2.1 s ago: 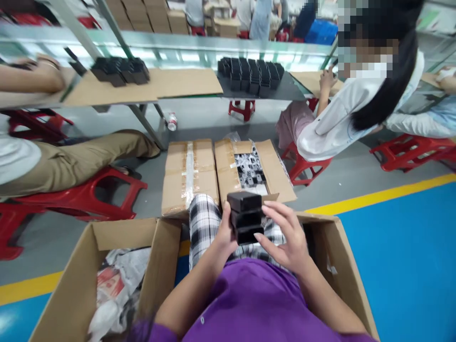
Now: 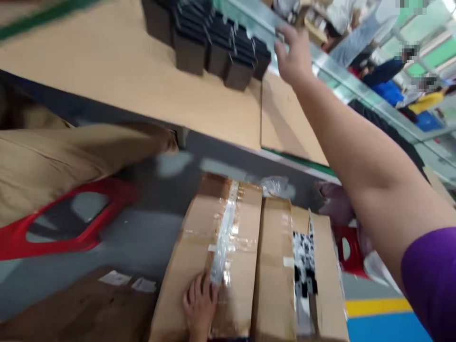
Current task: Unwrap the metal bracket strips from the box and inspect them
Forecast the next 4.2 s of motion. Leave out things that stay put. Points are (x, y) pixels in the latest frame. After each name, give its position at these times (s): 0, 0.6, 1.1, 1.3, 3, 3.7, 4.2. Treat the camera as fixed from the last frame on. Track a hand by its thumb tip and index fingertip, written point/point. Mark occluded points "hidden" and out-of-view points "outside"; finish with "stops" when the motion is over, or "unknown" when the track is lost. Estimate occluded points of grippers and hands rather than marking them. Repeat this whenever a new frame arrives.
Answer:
open cardboard box of metal parts: (301, 271) (298, 276) (296, 277) (292, 266) (294, 274) stops
left hand: (210, 288)/(209, 276) (236, 288)/(228, 274) (282, 339)/(281, 321) (275, 337)/(272, 324) (273, 341)/outside (290, 341)/(285, 336) (282, 331)/(274, 321)
right hand: (278, 48)/(277, 41) (297, 330)/(291, 315) outside outside/(297, 333) (308, 328)/(300, 326) outside/(296, 326) (328, 339)/(319, 328)

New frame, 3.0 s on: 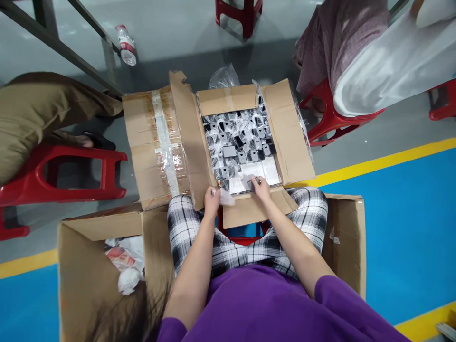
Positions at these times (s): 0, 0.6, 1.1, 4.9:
small black metal bracket: (247, 181) (227, 189) (227, 179) (227, 179)
left hand: (220, 191)/(220, 192) (232, 187)/(234, 187) (226, 185)/(225, 183) unknown
right hand: (251, 177)/(250, 180) (239, 182)/(239, 179) (265, 176)/(263, 175) (228, 172)/(228, 168)

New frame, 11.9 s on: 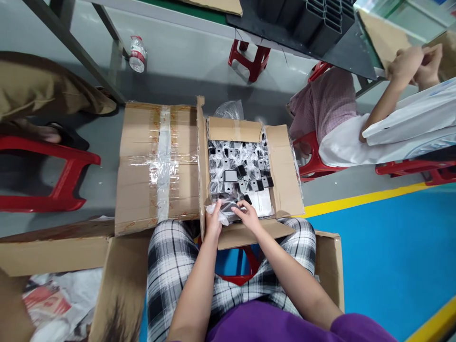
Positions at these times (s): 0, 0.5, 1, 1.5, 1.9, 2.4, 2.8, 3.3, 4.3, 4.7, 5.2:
small black metal bracket: (231, 208) (230, 203) (241, 212) hidden hidden hidden hidden hidden hidden hidden hidden
left hand: (221, 200)/(222, 202) (229, 204)/(227, 205) (223, 208)/(220, 205) (222, 213)/(225, 212) (221, 204)/(219, 205) (215, 199)/(217, 202) (215, 199)/(219, 204) (228, 215)/(226, 212) (213, 200)/(220, 204) (215, 200)/(218, 204) (221, 204)/(218, 204)
right hand: (234, 207)/(238, 210) (235, 203)/(235, 209) (260, 197)/(262, 201) (239, 196)/(237, 190) (224, 196)/(223, 196) (229, 212)/(231, 208) (238, 199)/(236, 196) (228, 203)/(225, 198) (225, 212)/(226, 213) (235, 200)/(231, 201) (235, 198)/(236, 195)

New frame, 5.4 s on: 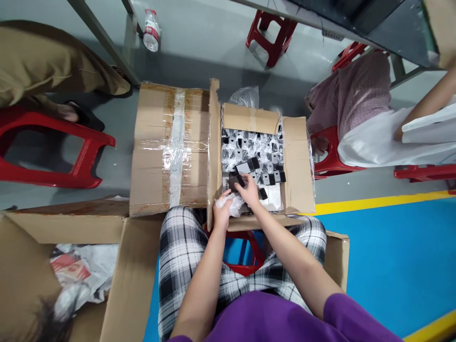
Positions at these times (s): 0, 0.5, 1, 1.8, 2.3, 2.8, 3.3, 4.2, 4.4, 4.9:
small black metal bracket: hidden hidden hidden hidden hidden (266, 176) (268, 169) (247, 197) (257, 189) hidden
left hand: (232, 199)/(230, 192) (233, 198)/(230, 202) (235, 195)/(233, 196) (229, 191)/(231, 197) (236, 195)/(230, 204) (236, 196)/(230, 203) (236, 194)/(231, 202) (233, 191)/(232, 193) (230, 190)/(231, 193) (243, 198)/(231, 204)
right hand: (236, 183)/(240, 176) (254, 185)/(253, 180) (262, 190)/(262, 189) (245, 196)/(243, 197) (263, 179)/(264, 182) (263, 175)/(265, 171) (277, 163)/(275, 166) (248, 197)/(249, 196) (258, 187)/(258, 188) (266, 167)/(264, 166)

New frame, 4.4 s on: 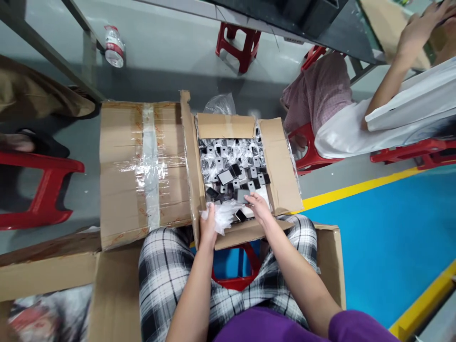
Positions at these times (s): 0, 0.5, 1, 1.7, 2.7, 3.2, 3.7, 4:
bunch of clear plastic wrappers: (222, 217) (224, 219) (220, 225) (221, 224) (221, 214) (220, 216) (218, 224) (216, 224)
grey metal bracket with black edges: (225, 177) (225, 177) (225, 177) (225, 177) (225, 177) (225, 177) (221, 180) (240, 179)
small black metal bracket: hidden (247, 173) (241, 177) (240, 183) (229, 207) hidden hidden hidden
left hand: (214, 203)/(216, 206) (228, 210)/(217, 217) (218, 205)/(218, 210) (220, 205)/(222, 206) (216, 209)/(214, 207) (219, 209)/(211, 219) (218, 212)/(211, 220) (215, 211)/(215, 212)
right hand: (242, 195)/(244, 196) (250, 173)/(248, 172) (242, 179)/(240, 174) (248, 178)/(249, 182) (230, 203)/(235, 207) (236, 174)/(237, 176) (221, 185)/(220, 174) (236, 183)/(240, 172)

